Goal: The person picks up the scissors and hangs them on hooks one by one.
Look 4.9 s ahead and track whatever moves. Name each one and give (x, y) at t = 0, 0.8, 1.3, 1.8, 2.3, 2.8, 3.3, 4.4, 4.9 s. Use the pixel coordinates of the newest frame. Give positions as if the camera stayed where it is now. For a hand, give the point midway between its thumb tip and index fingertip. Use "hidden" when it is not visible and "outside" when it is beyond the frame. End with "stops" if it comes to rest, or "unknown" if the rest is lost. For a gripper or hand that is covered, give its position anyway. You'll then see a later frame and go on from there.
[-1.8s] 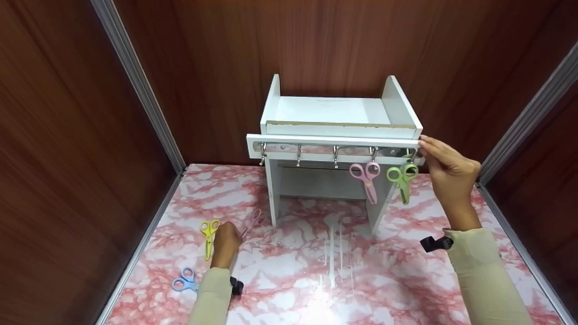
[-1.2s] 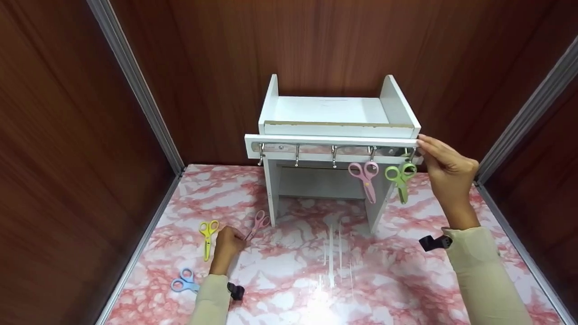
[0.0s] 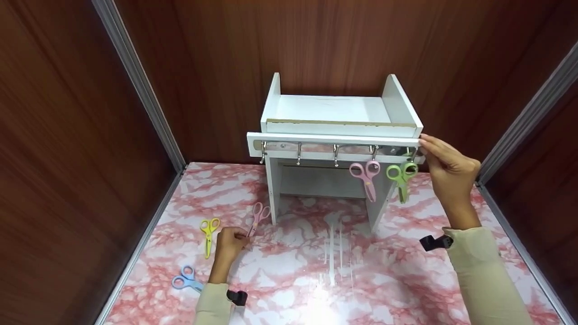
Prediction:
pink scissors: (256, 220) (262, 220) (268, 217) (274, 214) (280, 211) (286, 209) (293, 207) (300, 195) (304, 193)
left hand: (254, 234) (259, 234) (266, 231) (274, 230) (279, 229) (286, 227) (293, 226) (302, 215) (306, 214)

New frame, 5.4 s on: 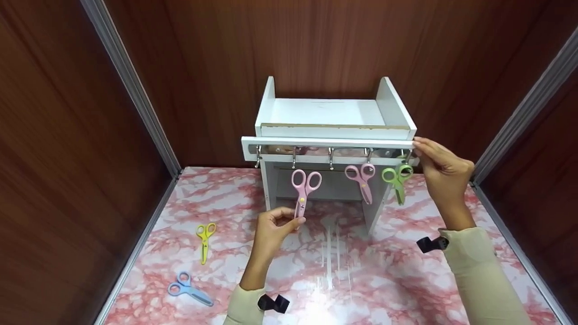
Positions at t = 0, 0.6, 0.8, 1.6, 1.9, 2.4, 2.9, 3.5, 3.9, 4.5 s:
pink scissors: (303, 192) (311, 187) (313, 186) (317, 184) (317, 184) (317, 183) (318, 183) (319, 182) (324, 182) (324, 182)
left hand: (306, 214) (313, 209) (315, 208) (319, 205) (319, 205) (318, 206) (318, 204) (319, 204) (321, 207) (317, 212)

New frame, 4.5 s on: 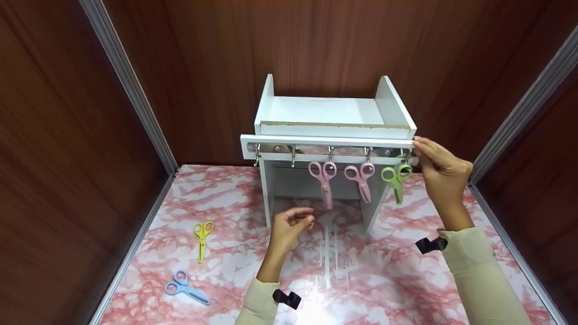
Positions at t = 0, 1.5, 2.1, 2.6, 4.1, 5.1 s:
left hand: (316, 211) (274, 228) (259, 229) (253, 230) (208, 232) (205, 242)

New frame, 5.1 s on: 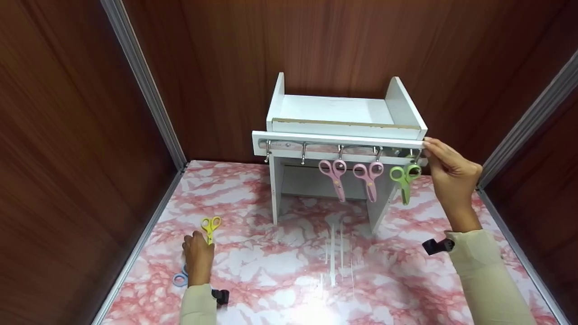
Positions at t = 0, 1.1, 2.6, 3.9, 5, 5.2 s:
yellow scissors: (210, 233) (210, 232) (227, 226) (243, 224) (260, 211) (260, 209)
left hand: (213, 237) (210, 242) (225, 241) (243, 239) (263, 227) (264, 225)

